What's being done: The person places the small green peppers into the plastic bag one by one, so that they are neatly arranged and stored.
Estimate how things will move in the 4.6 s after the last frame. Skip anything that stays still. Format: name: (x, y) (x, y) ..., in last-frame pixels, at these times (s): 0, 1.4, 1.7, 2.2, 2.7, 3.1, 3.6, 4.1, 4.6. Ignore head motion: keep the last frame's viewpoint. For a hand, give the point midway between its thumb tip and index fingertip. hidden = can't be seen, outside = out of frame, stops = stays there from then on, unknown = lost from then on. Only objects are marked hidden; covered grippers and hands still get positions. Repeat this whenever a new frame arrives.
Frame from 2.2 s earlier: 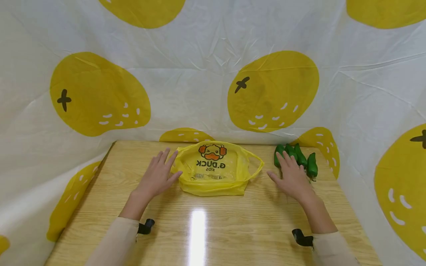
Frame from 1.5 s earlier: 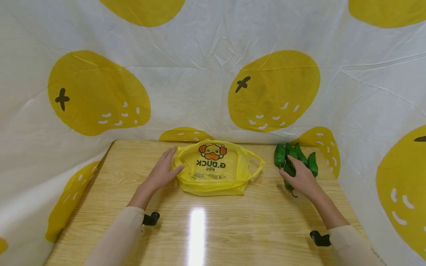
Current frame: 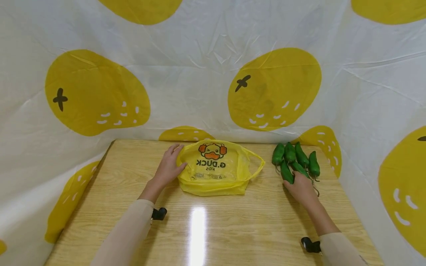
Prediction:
small green pepper: (287, 174) (271, 158) (257, 154) (238, 157) (220, 158) (209, 156) (204, 158) (202, 160) (201, 161)
right hand: (294, 178) (278, 162) (263, 158) (244, 160) (225, 161) (214, 160) (208, 164) (205, 164) (205, 165)

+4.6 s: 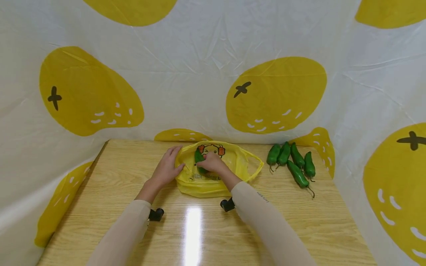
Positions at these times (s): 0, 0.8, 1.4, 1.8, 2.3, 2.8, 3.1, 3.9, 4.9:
right hand: (203, 166) (202, 165) (204, 162) (206, 158) (232, 151) (277, 157) (297, 162) (301, 174) (305, 175)

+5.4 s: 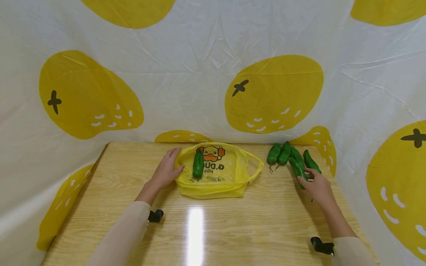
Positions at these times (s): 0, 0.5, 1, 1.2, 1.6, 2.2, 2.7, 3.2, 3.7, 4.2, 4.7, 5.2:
small green pepper: (298, 172) (288, 165) (264, 157) (254, 154) (236, 158) (218, 160) (210, 159) (209, 161) (208, 163) stops
right hand: (306, 174) (296, 162) (271, 156) (261, 155) (243, 157) (223, 159) (214, 160) (213, 163) (215, 166) (214, 164) (216, 160) (226, 150)

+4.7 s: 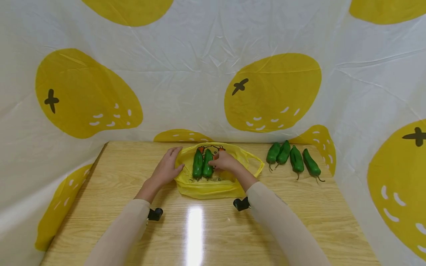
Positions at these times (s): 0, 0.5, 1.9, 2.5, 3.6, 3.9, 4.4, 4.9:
small green pepper: (311, 163) (311, 163) (311, 163) (311, 163) (314, 161) (318, 158) (307, 151) (289, 147)
right hand: (216, 160) (225, 150) (323, 147) (320, 160) (322, 163) (328, 159) (316, 155) (299, 150)

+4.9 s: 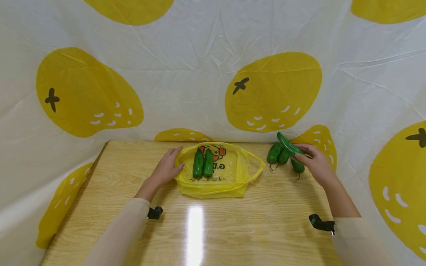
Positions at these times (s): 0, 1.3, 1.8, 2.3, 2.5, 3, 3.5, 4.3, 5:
small green pepper: (290, 147) (230, 157) (222, 161) (220, 161) stops
right hand: (300, 150) (236, 157) (228, 162) (227, 165) (225, 167) (223, 168) (224, 166) (247, 142) (294, 134)

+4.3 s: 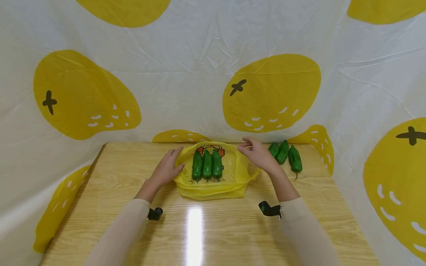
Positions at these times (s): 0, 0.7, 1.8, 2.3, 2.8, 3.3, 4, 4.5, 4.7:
small green pepper: (295, 159) (295, 159) (295, 160) (295, 159) (300, 159) (295, 155) (266, 156) (243, 159) (237, 159)
right hand: (245, 142) (292, 134) (302, 155) (302, 157) (309, 157) (302, 154) (272, 155) (248, 157) (241, 158)

